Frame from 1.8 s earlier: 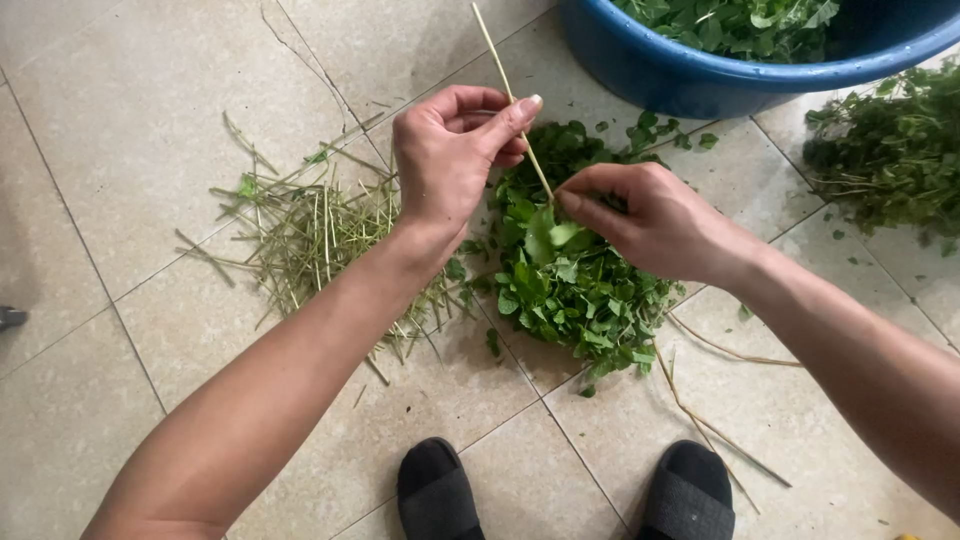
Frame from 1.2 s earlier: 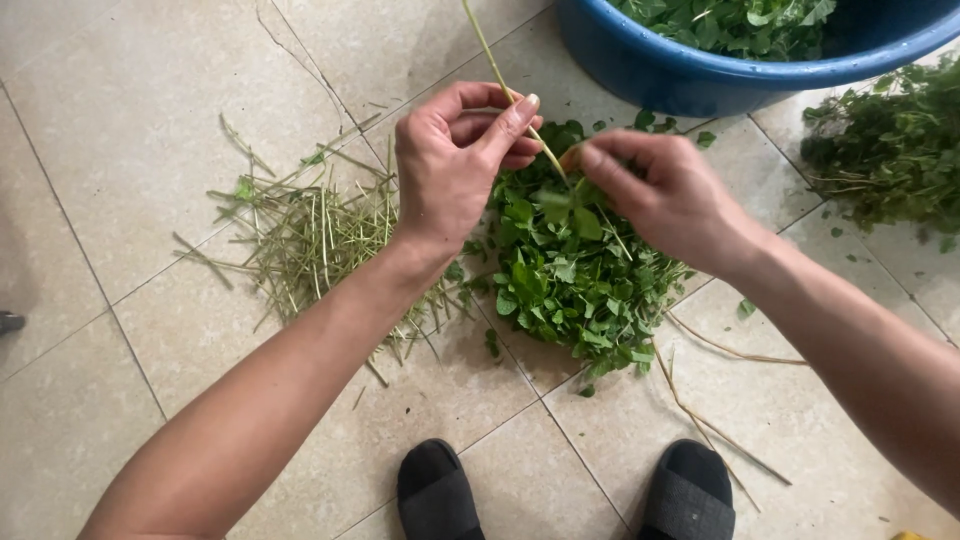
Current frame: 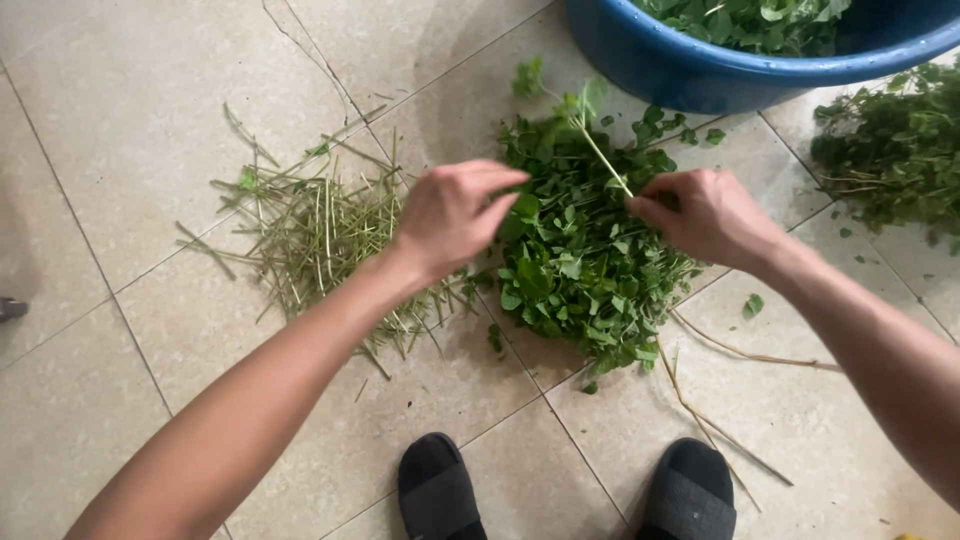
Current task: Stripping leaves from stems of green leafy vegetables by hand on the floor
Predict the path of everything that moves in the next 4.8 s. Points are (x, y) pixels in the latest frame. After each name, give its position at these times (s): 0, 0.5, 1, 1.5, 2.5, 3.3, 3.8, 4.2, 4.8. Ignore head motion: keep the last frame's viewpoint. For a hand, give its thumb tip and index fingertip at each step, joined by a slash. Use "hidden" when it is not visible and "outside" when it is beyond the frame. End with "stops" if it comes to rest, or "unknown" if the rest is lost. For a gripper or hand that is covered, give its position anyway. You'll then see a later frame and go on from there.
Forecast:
leafy green stem: (594, 147) (585, 165) (575, 184) (539, 165) (550, 158) (548, 148) (508, 140) (512, 130) (520, 118)
left hand: (509, 195)/(528, 182) (563, 188)/(563, 176) (563, 196)/(564, 195) (549, 131)/(539, 128) (564, 148)/(547, 136) (553, 128)/(543, 119) (493, 103)/(491, 99) (487, 90)/(486, 86) (522, 105)/(516, 97)
right hand: (632, 215)/(636, 212) (653, 121)/(632, 142) (594, 192)/(603, 198) (546, 212)/(537, 215) (560, 190)/(554, 201) (598, 155)/(580, 169) (554, 213)/(537, 198) (567, 205)/(555, 206) (560, 183)/(545, 182)

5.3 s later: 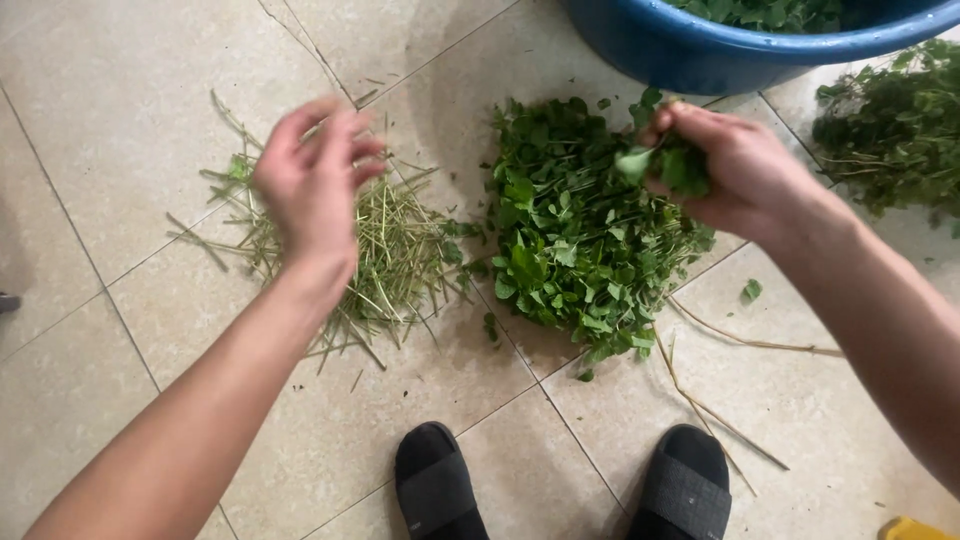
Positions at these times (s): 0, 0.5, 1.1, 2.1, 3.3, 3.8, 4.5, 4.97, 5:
leafy green stem: hidden hidden (571, 123) (571, 153) (514, 134) (525, 133) (529, 131) stops
handful of green leaves: (669, 162) (707, 170) (716, 194) hidden hidden hidden hidden hidden hidden
left hand: (346, 113)/(342, 102) (543, 152)/(551, 143) (562, 130)/(567, 134) (562, 170)/(557, 150) (530, 122)/(515, 120) (539, 92)/(521, 99) (547, 102)/(520, 102) (539, 98)/(527, 98) (536, 99)/(528, 96)
right hand: (674, 115)/(662, 126) (705, 117)/(688, 125) (692, 130)/(683, 147) (600, 136)/(577, 133) (562, 150)/(544, 158) (536, 175)/(522, 170) (573, 130)/(565, 158) (563, 156)/(554, 165) (567, 154)/(558, 163)

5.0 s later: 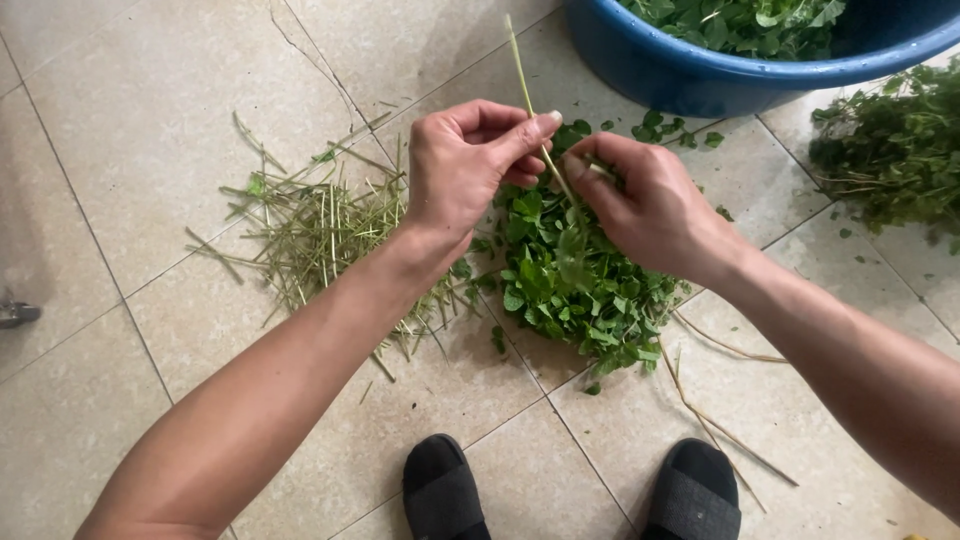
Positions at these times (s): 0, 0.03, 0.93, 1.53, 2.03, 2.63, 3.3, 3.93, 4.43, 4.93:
leafy green stem: (545, 153) (543, 150) (494, 132) (514, 118) (530, 110) hidden hidden hidden hidden hidden
large-leaved green stem: hidden hidden hidden hidden hidden hidden hidden (612, 159) (599, 162) (587, 184)
handful of green leaves: hidden hidden (685, 158) hidden hidden (722, 167) (746, 186) hidden hidden hidden
left hand: (550, 120)/(538, 120) (547, 120)/(539, 118) (483, 94)/(476, 91) (492, 80)/(487, 80) (522, 81)/(517, 81) (304, 197)/(263, 198) (562, 174)/(578, 188) (593, 180)/(593, 163) (607, 173)/(581, 180) (613, 150)/(609, 125)
right hand: (571, 173)/(563, 182) (575, 171)/(567, 180) (643, 98)/(613, 99) (582, 185)/(569, 193) (563, 169)/(546, 168) (723, 101)/(721, 116) (736, 133)/(718, 142) (612, 147)/(628, 134) (626, 135)/(626, 138) (604, 184)/(613, 194)

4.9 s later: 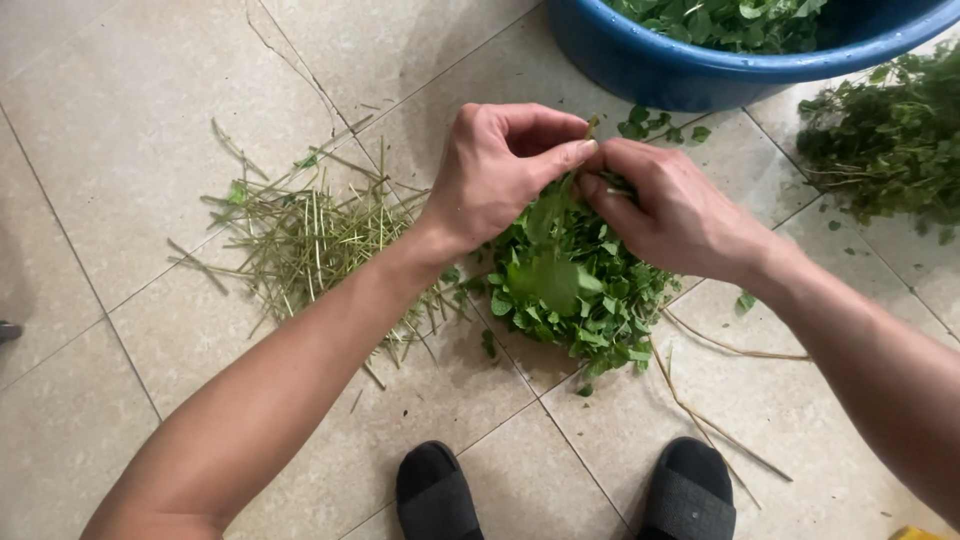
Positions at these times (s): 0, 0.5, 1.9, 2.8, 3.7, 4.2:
large-leaved green stem: (570, 187) (566, 212) (544, 185) (546, 165) (515, 157) (517, 141)
left hand: (595, 153)/(591, 126) (569, 123)/(556, 114) (504, 78)/(493, 81) (561, 127)/(540, 121) (513, 84)/(494, 87) (497, 68)/(484, 72)
right hand: (588, 187)/(597, 197) (576, 162)/(561, 189) (561, 201)/(552, 204) (552, 189)/(552, 193) (582, 191)/(566, 197) (591, 210)/(562, 208)

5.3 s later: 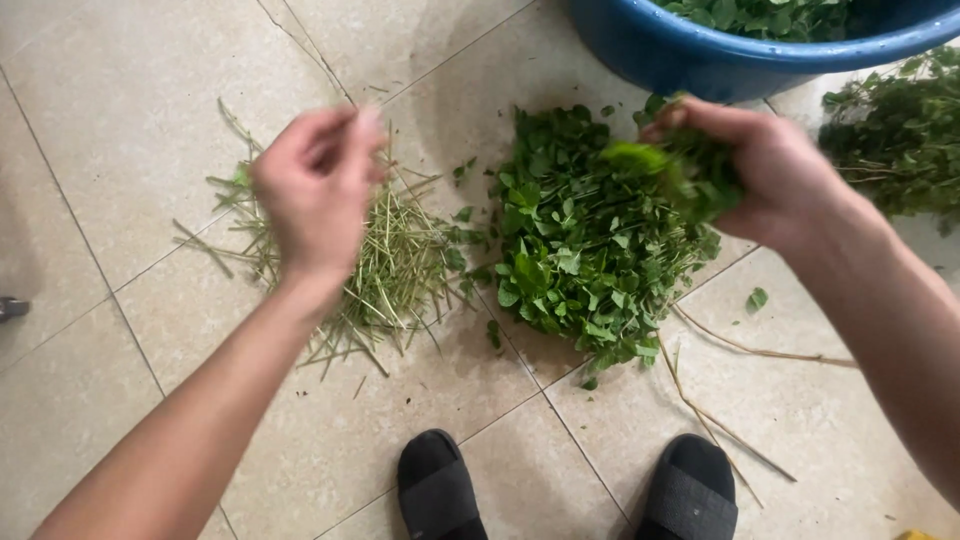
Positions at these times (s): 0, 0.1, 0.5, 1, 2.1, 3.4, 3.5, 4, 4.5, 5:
leafy green stem: hidden hidden hidden (590, 162) (550, 162) (563, 139) (549, 131) (550, 129) hidden hidden
handful of green leaves: (682, 170) (717, 157) (738, 160) (758, 167) (623, 217) (642, 212) (649, 204) (674, 183) (697, 165) (758, 147)
left hand: (368, 117)/(363, 108) (329, 190)/(282, 172) (546, 196)/(549, 198) (580, 168)/(580, 170) (553, 126)/(550, 126) (557, 120)/(554, 104) (536, 106)/(533, 95) (536, 108)/(530, 100) (314, 162)/(299, 143) (542, 168)/(548, 163)
right hand: (682, 107)/(673, 125) (726, 93)/(717, 110) (744, 69)/(735, 98) (767, 85)/(757, 112) (565, 191)/(550, 183) (596, 141)/(581, 153) (614, 124)/(601, 153) (566, 176)/(550, 176) (693, 114)/(666, 116) (754, 86)/(727, 109)

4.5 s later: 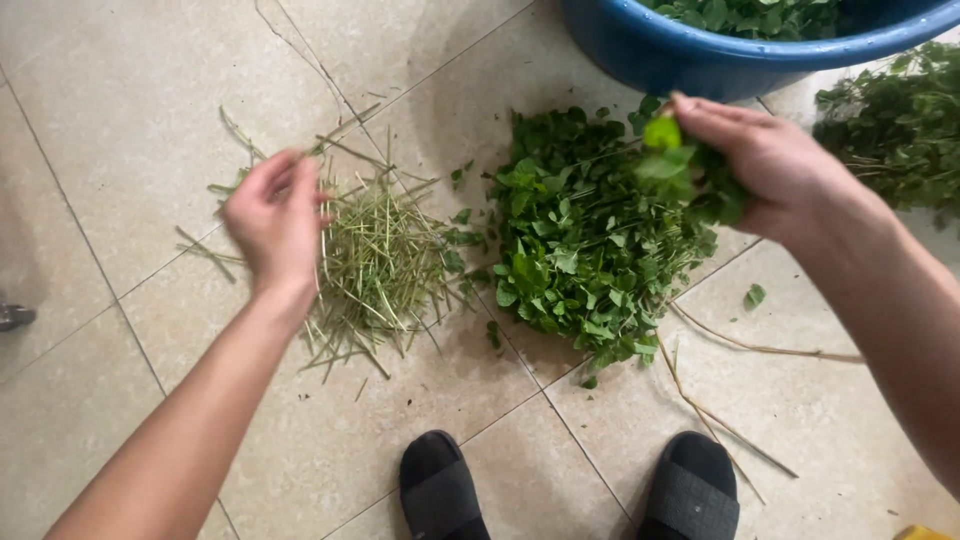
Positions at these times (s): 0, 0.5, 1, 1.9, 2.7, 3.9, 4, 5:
short leafy sprig: hidden hidden hidden (578, 114) (516, 134) hidden hidden hidden
handful of green leaves: (687, 162) (747, 144) (758, 163) hidden hidden hidden hidden hidden
small bunch of green leaves: hidden hidden hidden hidden hidden (656, 141) (668, 136) (705, 157)
left hand: (311, 166)/(296, 148) (536, 169)/(542, 165) (567, 158)/(579, 167) (575, 145)/(565, 129) (532, 136)/(514, 128) (373, 209)/(368, 219) (369, 263)/(345, 282) (567, 168)/(572, 162)
right hand: (681, 113)/(656, 115) (741, 85)/(716, 107) (737, 102)/(720, 121) (609, 65)/(586, 88) (571, 163)/(550, 174) (659, 100)/(656, 112) (666, 99)/(657, 105) (680, 111)/(662, 117)

